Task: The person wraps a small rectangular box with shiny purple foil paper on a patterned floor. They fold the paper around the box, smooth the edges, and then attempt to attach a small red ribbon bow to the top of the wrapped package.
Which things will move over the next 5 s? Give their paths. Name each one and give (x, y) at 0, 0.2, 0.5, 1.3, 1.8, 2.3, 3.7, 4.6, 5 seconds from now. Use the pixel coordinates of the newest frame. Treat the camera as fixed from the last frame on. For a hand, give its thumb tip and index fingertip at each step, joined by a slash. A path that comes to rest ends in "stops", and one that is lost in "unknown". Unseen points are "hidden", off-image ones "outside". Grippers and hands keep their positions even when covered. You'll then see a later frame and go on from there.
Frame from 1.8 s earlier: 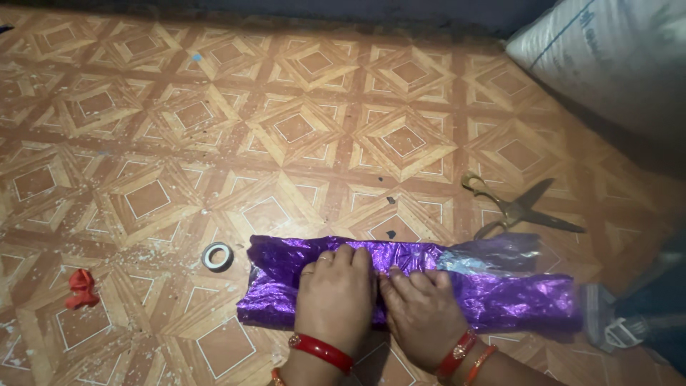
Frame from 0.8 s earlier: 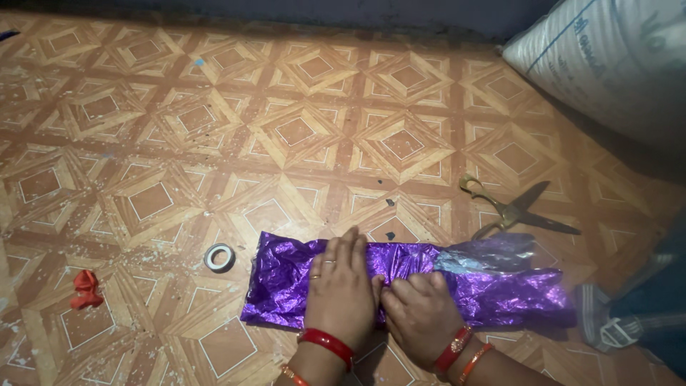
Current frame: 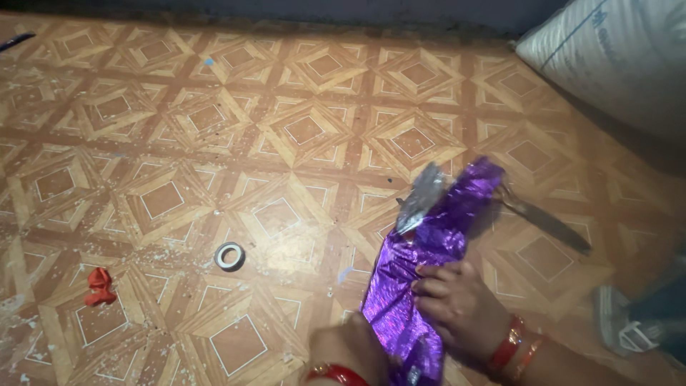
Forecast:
box wrapped in shiny purple foil: (420, 281) (420, 289) (428, 293) (401, 291) (402, 290) (403, 290) (397, 304) (403, 304) (403, 303)
left hand: (397, 358)/(354, 320) (414, 367)/(377, 317) (418, 314)/(383, 245) (388, 299)/(378, 273) (382, 284)/(373, 267) (375, 232)/(350, 197) (359, 239)/(320, 238) (389, 251)/(380, 229) (375, 236)/(380, 229)
right hand: (426, 315)/(416, 303) (425, 337)/(432, 324) (420, 305)/(437, 299) (404, 318)/(411, 303) (404, 317)/(392, 293) (407, 330)/(395, 303) (403, 324)/(399, 258) (403, 325)/(400, 267) (404, 331)/(400, 275)

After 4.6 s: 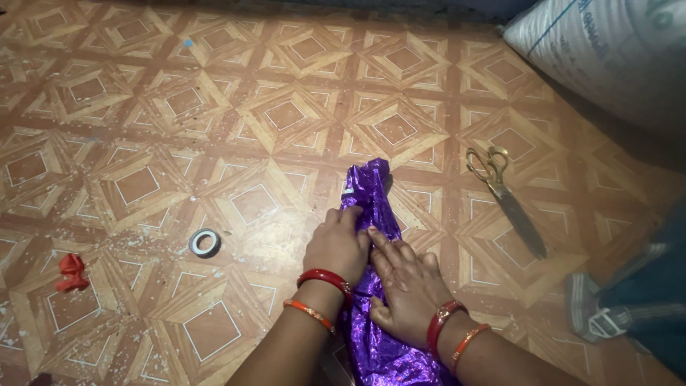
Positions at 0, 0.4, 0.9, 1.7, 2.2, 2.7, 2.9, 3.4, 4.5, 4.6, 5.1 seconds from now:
box wrapped in shiny purple foil: (377, 284) (379, 283) (382, 293) (379, 302) (379, 303) (379, 298) (381, 298) (383, 305) stops
left hand: (365, 232)/(358, 210) (354, 217)/(359, 211) (386, 201)/(423, 179) (359, 210)/(369, 198) (353, 236)/(354, 222) (346, 235)/(328, 192) (349, 231)/(335, 197) (352, 244)/(359, 233) (346, 241)/(348, 228) (347, 241)/(352, 232) (354, 247)/(353, 246)
right hand: (376, 304)/(376, 248) (376, 309)/(376, 256) (373, 307)/(376, 251) (372, 306)/(373, 253) (376, 308)/(377, 256) (376, 306)/(374, 254) (376, 306)/(374, 253) (377, 307)/(376, 255) (386, 311)/(347, 273) (388, 313)/(355, 272) (382, 307)/(358, 270)

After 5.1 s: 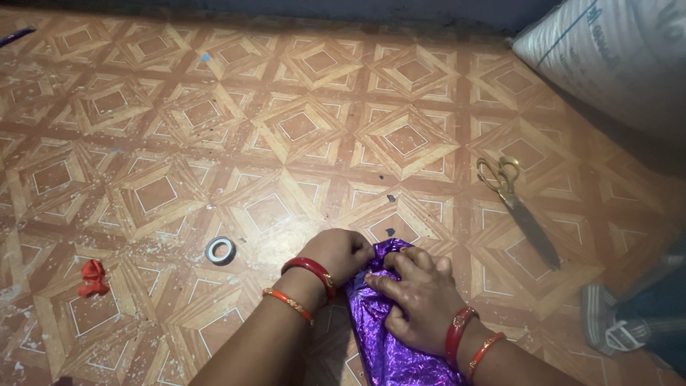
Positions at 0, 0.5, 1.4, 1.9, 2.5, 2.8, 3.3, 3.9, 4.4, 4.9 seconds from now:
box wrapped in shiny purple foil: (397, 315) (398, 318) (400, 334) (401, 330) (406, 329) (403, 329) (410, 331) (428, 256) (409, 249) (409, 254)
left hand: (366, 255)/(366, 253) (360, 250)/(362, 242) (376, 289)/(386, 267) (379, 293)/(385, 272) (385, 296)/(385, 281) (374, 286)/(380, 249) (367, 276)/(370, 262) (343, 275)/(334, 244) (359, 329)/(348, 278) (354, 332)/(351, 328)
right hand: (395, 315)/(371, 278) (398, 318)/(372, 280) (393, 310)/(394, 264) (398, 304)/(397, 248) (402, 300)/(401, 275) (405, 300)/(397, 277) (395, 294)/(400, 283) (400, 320)/(353, 281) (362, 335)/(379, 317) (381, 349)/(395, 337)

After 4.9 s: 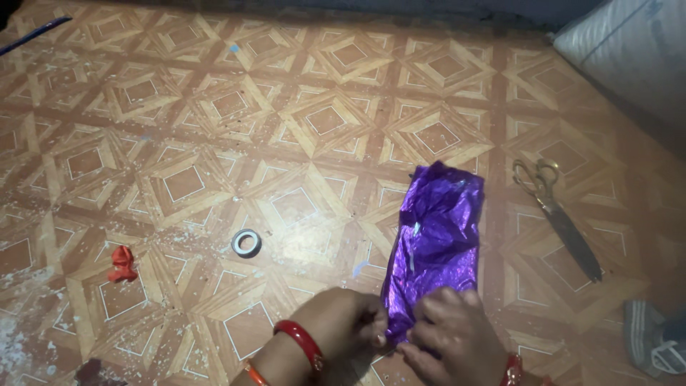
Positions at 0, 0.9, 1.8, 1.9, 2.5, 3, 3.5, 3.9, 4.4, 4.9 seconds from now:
box wrapped in shiny purple foil: (435, 257) (432, 271) (424, 273) stops
left hand: (378, 336)/(375, 332) (406, 361)/(397, 352) (415, 370)/(393, 355) (413, 370)/(392, 352) (404, 322)/(392, 299) (421, 287)/(414, 242) (400, 262)/(409, 239) (401, 253)/(399, 233) (401, 246)/(402, 229) (398, 248)/(401, 229)
right hand: (406, 355)/(421, 343) (410, 351)/(410, 327) (413, 291)/(445, 267) (419, 289)/(437, 269) (423, 285)/(431, 283) (425, 291)/(424, 281) (407, 309)/(412, 259) (435, 303)/(437, 271) (423, 311)/(410, 295) (413, 301)/(411, 246)

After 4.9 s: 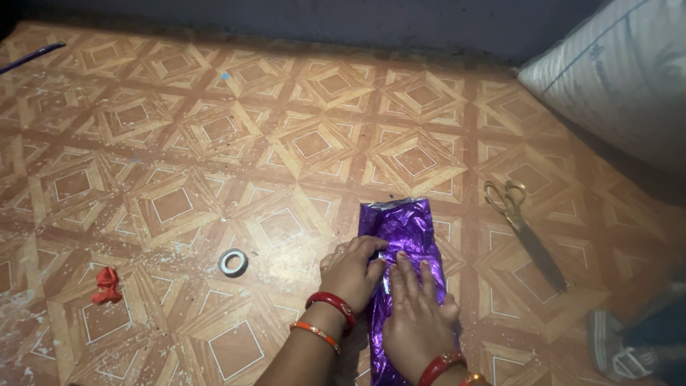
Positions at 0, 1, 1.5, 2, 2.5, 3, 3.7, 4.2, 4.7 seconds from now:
box wrapped in shiny purple foil: (406, 293) (406, 297) (408, 299) (409, 301) (406, 304) (405, 311) stops
left hand: (382, 263)/(385, 245) (374, 233)/(361, 215) (384, 240)/(390, 238) (407, 212)/(431, 179) (411, 223)/(423, 213) (389, 240)/(396, 232) (378, 236)/(384, 232) (389, 246)/(384, 242) (379, 242)/(376, 234)
right hand: (396, 315)/(395, 262) (397, 323)/(385, 269) (395, 321)/(384, 273) (393, 315)/(386, 268) (393, 308)/(388, 277) (393, 324)/(381, 270) (394, 324)/(382, 270) (393, 323)/(382, 272) (395, 324)/(388, 271)

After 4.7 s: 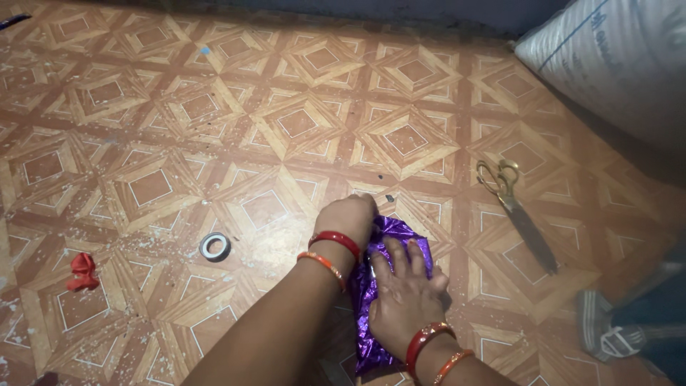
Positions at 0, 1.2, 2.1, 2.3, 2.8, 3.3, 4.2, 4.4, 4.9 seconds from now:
box wrapped in shiny purple foil: (393, 293) (393, 298) (389, 295) (389, 292) (386, 288) (394, 286) (397, 290) (398, 292) (399, 273)
left hand: (368, 219)/(365, 211) (367, 275)/(379, 255) (380, 338)/(373, 249) (383, 334)/(374, 247) (382, 340)/(370, 245) (385, 338)/(370, 243) (385, 345)/(370, 248) (391, 325)/(368, 253) (341, 276)/(341, 241)
right hand: (382, 302)/(376, 248) (382, 293)/(391, 246) (387, 283)/(388, 253) (383, 280)/(384, 252) (377, 286)/(382, 247) (398, 363)/(392, 307) (409, 370)/(387, 302) (419, 364)/(393, 311) (447, 313)/(422, 243)

